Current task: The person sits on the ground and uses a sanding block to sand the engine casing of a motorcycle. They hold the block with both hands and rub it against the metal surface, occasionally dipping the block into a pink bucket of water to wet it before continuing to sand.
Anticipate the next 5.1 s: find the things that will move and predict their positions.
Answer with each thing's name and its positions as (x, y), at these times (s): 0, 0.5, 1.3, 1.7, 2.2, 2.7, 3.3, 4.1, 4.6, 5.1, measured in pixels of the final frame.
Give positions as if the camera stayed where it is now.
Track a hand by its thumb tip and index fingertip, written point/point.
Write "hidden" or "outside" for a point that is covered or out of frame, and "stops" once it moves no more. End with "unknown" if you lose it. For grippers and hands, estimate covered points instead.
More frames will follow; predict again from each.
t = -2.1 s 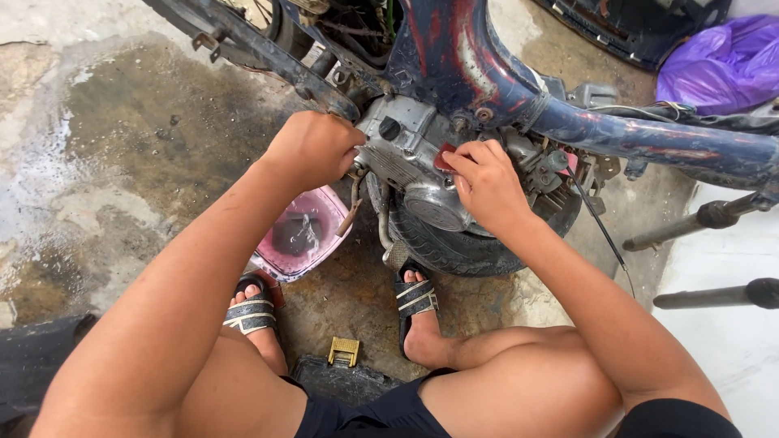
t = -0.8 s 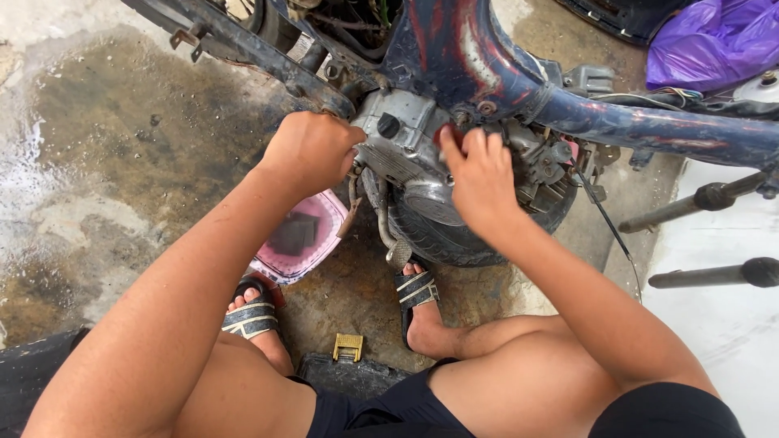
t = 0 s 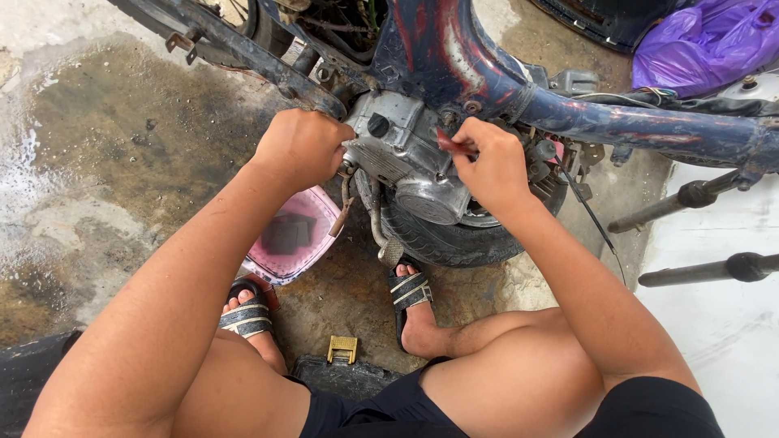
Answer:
reddish-brown folded sandpaper: (453, 145) (437, 139) (425, 144) (442, 153) (441, 138) (439, 132) (441, 133) (435, 124) (433, 128) (431, 130)
left hand: (336, 153)/(337, 148) (336, 154)/(338, 148) (336, 153)/(340, 147) (338, 155)/(337, 146) (336, 152)/(337, 144) (335, 149)/(338, 146) (332, 150)/(336, 149) (336, 147)/(343, 143) (333, 145)/(347, 136) (332, 144)/(348, 134)
right hand: (457, 151)/(454, 143) (442, 149)/(430, 137) (439, 150)/(418, 134) (455, 166)/(431, 144) (439, 144)/(435, 131) (428, 131)/(436, 123) (427, 132)/(431, 131) (424, 127)/(425, 122) (425, 124)/(422, 122) (422, 129)/(421, 127)

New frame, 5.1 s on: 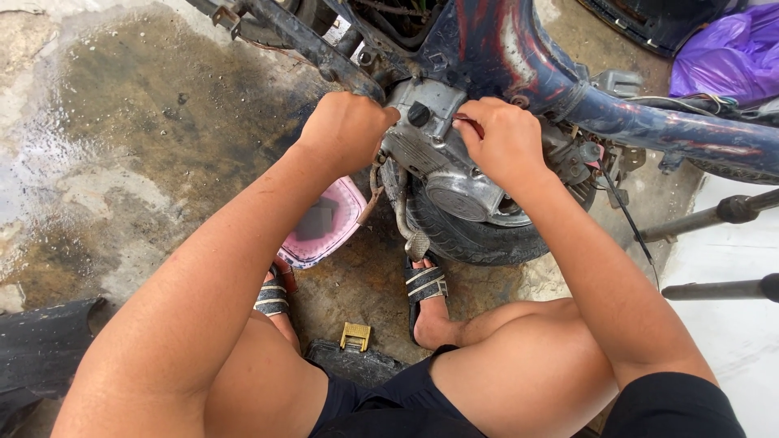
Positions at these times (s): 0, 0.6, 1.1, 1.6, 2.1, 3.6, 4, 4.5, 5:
reddish-brown folded sandpaper: (471, 124) (458, 137) (454, 137) (453, 137) (455, 140) (459, 128) (452, 131) stops
left hand: (369, 132)/(385, 123) (370, 133)/(381, 126) (366, 133)/(377, 129) (363, 131)/(378, 128) (373, 136)/(383, 125) (373, 137)/(380, 123) (375, 138)/(379, 127) (373, 144)/(370, 135) (374, 142)/(371, 134)
right hand: (462, 123)/(461, 121) (469, 136)/(460, 133) (470, 135)/(460, 124) (469, 139)/(461, 121) (467, 135)/(462, 125) stops

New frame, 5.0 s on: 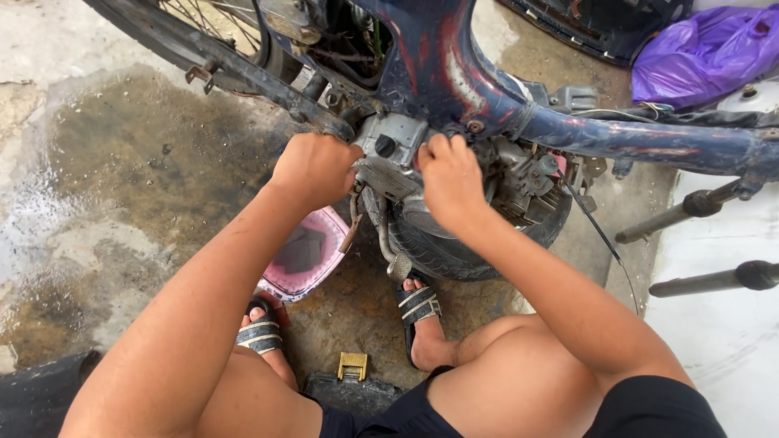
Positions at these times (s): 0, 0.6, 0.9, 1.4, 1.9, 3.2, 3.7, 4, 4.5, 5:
reddish-brown folded sandpaper: (420, 158) (425, 150) (421, 157) (424, 164) hidden (450, 208) (426, 208) (407, 184) (399, 153) (393, 157)
left hand: (348, 174)/(344, 167) (348, 176)/(345, 167) (346, 174)/(343, 168) (352, 168)/(339, 173) (348, 169)/(340, 171) (438, 161)/(443, 164) (425, 155)/(428, 157) (394, 123)/(403, 135) (374, 98)/(380, 112) (377, 94)/(379, 109)
right hand: (430, 162)/(427, 151) (437, 158)/(428, 145) (434, 162)/(427, 146) (439, 169)/(432, 150) (448, 168)/(436, 147) (439, 158)/(451, 192) (433, 174)/(410, 222) (429, 193)/(398, 218) (430, 209)/(426, 264) (429, 180)/(405, 218)

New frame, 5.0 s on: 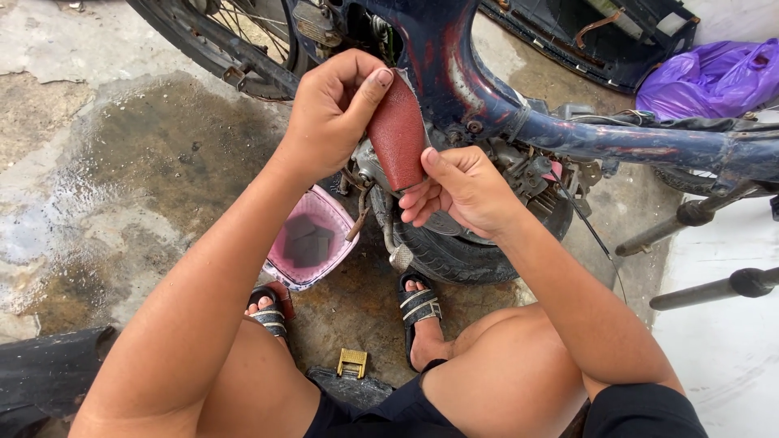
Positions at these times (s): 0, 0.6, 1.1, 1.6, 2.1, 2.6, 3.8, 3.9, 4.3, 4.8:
reddish-brown folded sandpaper: (398, 131) (404, 146) (405, 164) (419, 160) (433, 158) (481, 127) (425, 161) (423, 159) (430, 164) (424, 156)
left hand: (386, 74)/(387, 89) (399, 101)/(389, 110) (411, 126)/(406, 134) (429, 120)/(405, 140) (446, 125)/(419, 131) (443, 140)/(426, 139) (413, 184)/(417, 188) (405, 181)/(407, 184) (369, 184)/(370, 167) (368, 185)/(370, 168)
right hand: (428, 154)/(407, 191) (400, 185)/(399, 174) (402, 193)/(400, 196) (414, 162)/(427, 195) (429, 171)/(405, 177) (465, 131)/(479, 131) (429, 196)/(431, 154) (432, 190)/(429, 152) (409, 183)/(427, 154) (416, 174)/(428, 141)

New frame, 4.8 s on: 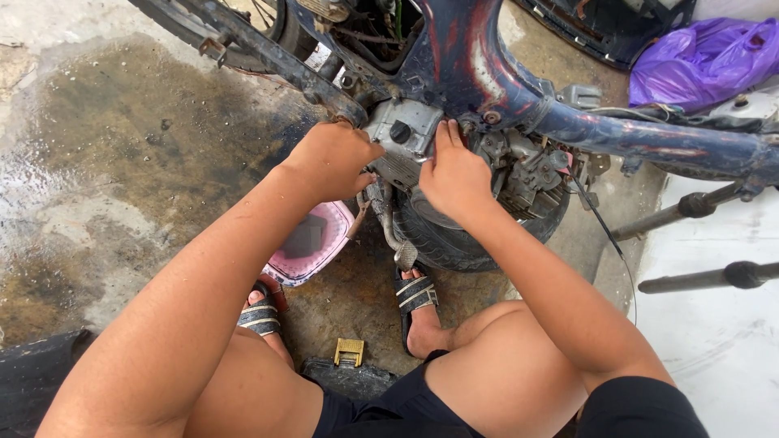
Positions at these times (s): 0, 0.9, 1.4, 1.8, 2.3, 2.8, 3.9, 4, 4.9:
reddish-brown folded sandpaper: (436, 148) hidden hidden (454, 152) (451, 150) (441, 156) (442, 154) (451, 153) hidden
left hand: (372, 179)/(373, 159) (377, 162)/(376, 152) (376, 162)/(376, 148) (377, 161)/(374, 148) (377, 160)/(374, 150) (377, 160)/(371, 150) (377, 158)/(375, 146) (377, 160)/(375, 146) (355, 134)/(343, 126)
right hand: (429, 170)/(440, 131) (433, 177)/(439, 136) (440, 177)/(441, 135) (433, 190)/(437, 141) (439, 187)/(437, 141) (450, 180)/(439, 137) (454, 180)/(439, 133) (452, 186)/(435, 139) (439, 175)/(442, 137)

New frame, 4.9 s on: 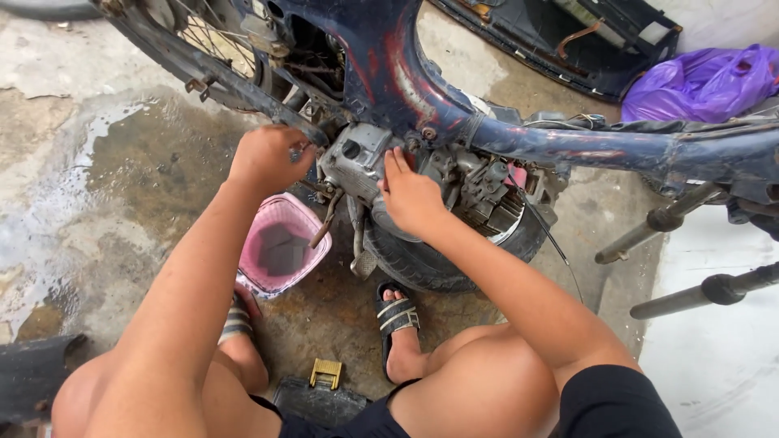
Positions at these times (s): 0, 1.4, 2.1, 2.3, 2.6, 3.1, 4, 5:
reddish-brown folded sandpaper: hidden (410, 161) (415, 169) (413, 169) (411, 175) (410, 167) (409, 166) (393, 172)
left hand: (308, 151)/(300, 145) (344, 191)/(363, 149) stops
right hand: (381, 185)/(386, 152) (391, 185)/(395, 156) (407, 183)/(406, 156) (404, 188)/(406, 161) (414, 202)/(406, 170) (411, 190)/(397, 158) (411, 180)/(400, 162) (407, 183)/(396, 167)

